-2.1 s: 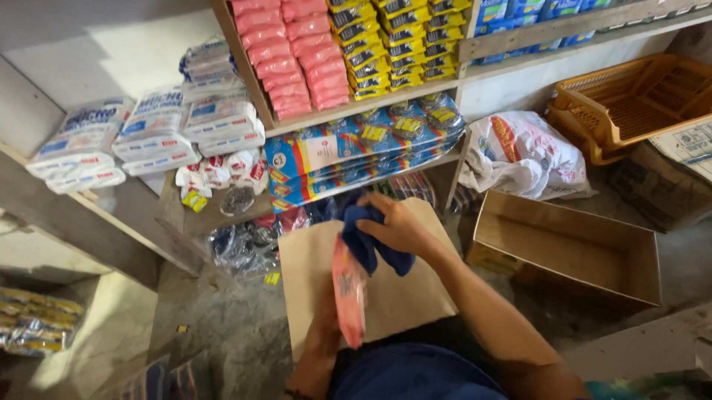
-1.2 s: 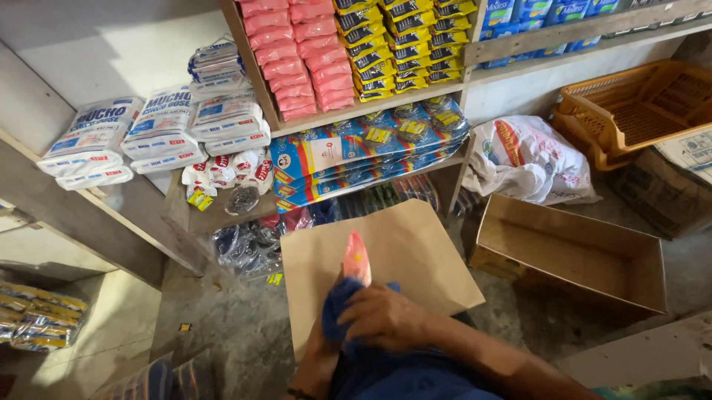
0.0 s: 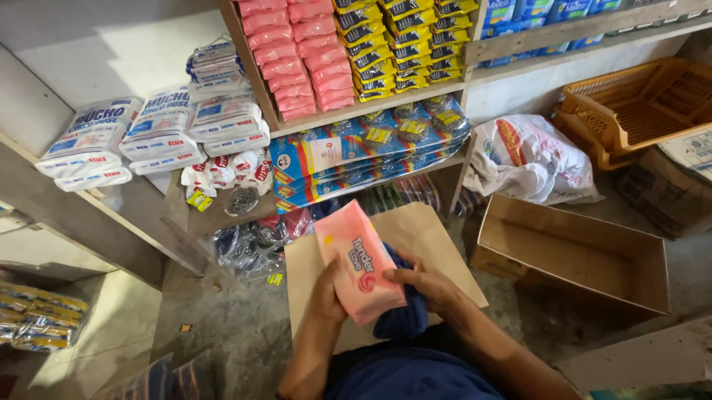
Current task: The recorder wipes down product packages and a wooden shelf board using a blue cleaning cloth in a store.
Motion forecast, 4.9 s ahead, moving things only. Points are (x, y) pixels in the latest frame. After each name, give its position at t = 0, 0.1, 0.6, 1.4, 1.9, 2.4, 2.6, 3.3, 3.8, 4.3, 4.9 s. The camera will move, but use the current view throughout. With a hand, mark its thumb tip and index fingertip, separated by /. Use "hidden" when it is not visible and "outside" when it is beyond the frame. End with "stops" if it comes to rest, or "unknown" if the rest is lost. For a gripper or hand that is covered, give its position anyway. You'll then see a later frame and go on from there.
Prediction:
pink Tender Love wipes pack: (358, 262) (358, 268) (362, 271) (377, 287) (351, 264) (368, 290) (372, 305) (369, 288) (359, 277) (373, 300) (382, 320)
blue cleaning cloth: (405, 304) (407, 301) (389, 225) (369, 223) (422, 222) (400, 218) (359, 227) (365, 223) (366, 265) (393, 219) (414, 257)
left hand: (338, 253)/(352, 251) (336, 261)/(353, 257) (323, 262)/(352, 251) (333, 252)/(377, 243) (323, 254)/(346, 242) (344, 265)/(382, 267) (352, 270)/(373, 261) (346, 275)/(385, 281) (346, 267)/(371, 264) (364, 282)/(379, 266) (374, 309)/(390, 276)
right hand: (380, 272)/(386, 250) (381, 279)/(381, 257) (388, 225)/(378, 199) (351, 256)/(342, 244) (419, 207)/(415, 202) (405, 221)/(391, 208) (374, 246)/(361, 234) (376, 233)/(368, 220) (377, 302)/(364, 294) (394, 239)/(389, 225) (416, 273)/(391, 244)

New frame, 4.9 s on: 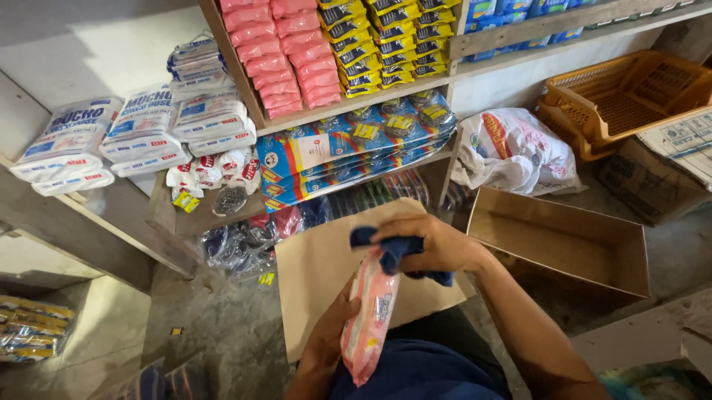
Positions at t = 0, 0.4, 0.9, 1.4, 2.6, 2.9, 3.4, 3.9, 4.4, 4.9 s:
pink Tender Love wipes pack: (369, 316) (369, 316) (360, 315) (370, 310) (360, 278) (355, 272) (334, 244) (324, 242) (334, 237) (360, 256)
blue cleaning cloth: (398, 251) (397, 252) (429, 214) (396, 250) (360, 242) (354, 273) (396, 287) (398, 306) (407, 300) (405, 303)
left hand: (360, 305)/(376, 271) (357, 302)/(376, 276) (349, 316)/(365, 292) (350, 286)/(368, 262) (343, 274)/(366, 272) (340, 270)/(361, 264) (331, 264)/(328, 239) (324, 264)/(320, 242) (331, 256)/(333, 238) (339, 258)/(365, 252)
right hand: (401, 267)/(375, 240) (396, 260)/(386, 238) (423, 207)/(433, 183) (390, 257)/(385, 236) (382, 261)/(358, 252) (376, 294)/(353, 285) (389, 257)/(378, 247) (383, 283)/(371, 267) (394, 280)/(386, 272) (392, 279)/(386, 278)

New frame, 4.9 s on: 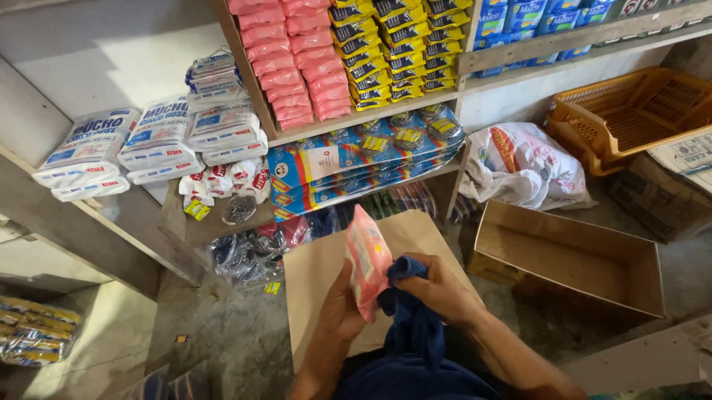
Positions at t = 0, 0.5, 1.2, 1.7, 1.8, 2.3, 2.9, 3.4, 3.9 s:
pink Tender Love wipes pack: (367, 262) (336, 256) (317, 249) (323, 251) (326, 250) (333, 250) (343, 250) (360, 266) (369, 298)
blue cleaning cloth: (412, 309) (426, 295) (419, 260) (392, 269) (396, 269) (408, 284) (419, 292) (470, 235) (352, 257)
left hand: (347, 264)/(372, 259) (329, 268)/(328, 251) (324, 265)/(315, 247) (337, 268)/(321, 249) (338, 268)/(322, 254) (344, 272)/(326, 255) (347, 268)/(329, 253) (334, 267)/(338, 244) (331, 276)/(359, 256)
right hand: (399, 285)/(393, 284) (413, 279)/(410, 262) (419, 293)/(433, 234) (391, 287)/(396, 253) (398, 288)/(398, 252) (395, 283)/(397, 255) (403, 289)/(401, 265) (463, 248)/(472, 211) (347, 300)/(331, 271)

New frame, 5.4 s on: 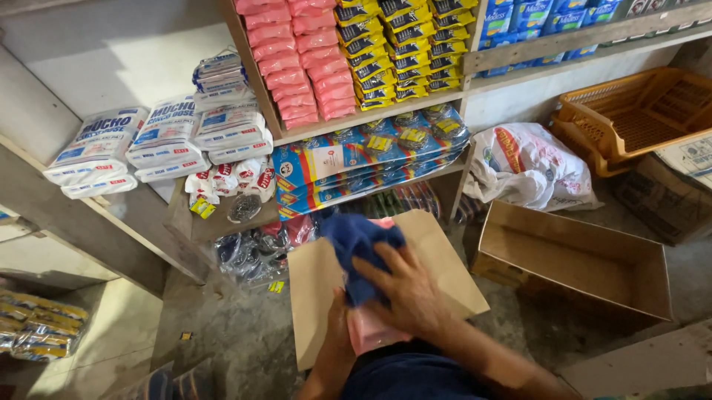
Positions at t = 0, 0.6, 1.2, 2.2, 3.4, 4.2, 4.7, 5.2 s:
pink Tender Love wipes pack: (374, 302) (350, 268) (338, 274) (322, 300) (368, 111) (377, 106) (388, 202) (383, 197)
blue cleaning cloth: (362, 251) (385, 251) (368, 233) (381, 239) stops
left hand: (335, 288)/(361, 251) (329, 280)/(350, 258) (329, 275)/(337, 261) (305, 302)/(320, 288) (361, 115)/(348, 104) (366, 128)/(348, 106) (344, 181)/(364, 166) (313, 134)/(345, 152)
right hand: (363, 297)/(354, 262) (386, 258)/(378, 253) (374, 255)/(371, 224) (369, 248)/(372, 239) (398, 129)/(392, 122) (403, 137)/(403, 121) (444, 140)/(430, 181) (441, 192)/(400, 182)

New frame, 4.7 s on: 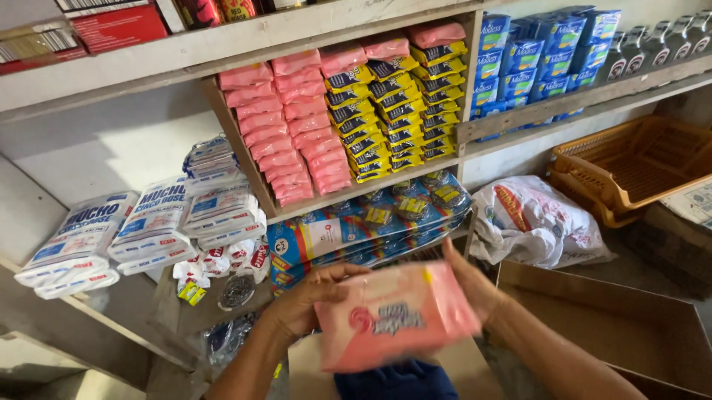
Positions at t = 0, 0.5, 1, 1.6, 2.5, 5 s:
pink Tender Love wipes pack: (395, 314) (390, 315) (378, 299) (378, 274) (355, 83) (349, 52)
left hand: (345, 298)/(366, 274) (309, 244)/(344, 258) (333, 274)/(354, 265) (337, 241)/(357, 240) (348, 94)/(348, 85) (331, 65)/(331, 53)
right hand: (449, 238)/(438, 283) (457, 317)/(407, 292) (418, 298)/(399, 279) (405, 291)/(402, 262) (377, 92)/(371, 77) (357, 50)/(349, 44)

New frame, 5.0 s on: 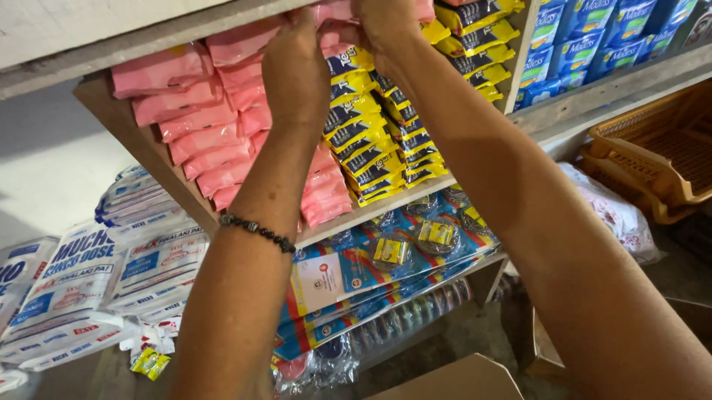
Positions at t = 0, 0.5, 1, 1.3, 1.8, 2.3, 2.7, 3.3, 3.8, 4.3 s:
pink Tender Love wipes pack: (337, 13) (334, 28) hidden hidden hidden hidden hidden hidden hidden hidden
blue cleaning cloth: outside outside outside outside outside outside outside outside (477, 393) outside
thin tan shelf board: (445, 384) (445, 384) (445, 384) outside outside outside outside outside outside outside
left hand: (309, 38)/(308, 16) (312, 40)/(318, 41) (338, 190)/(331, 171) outside outside outside outside outside outside outside

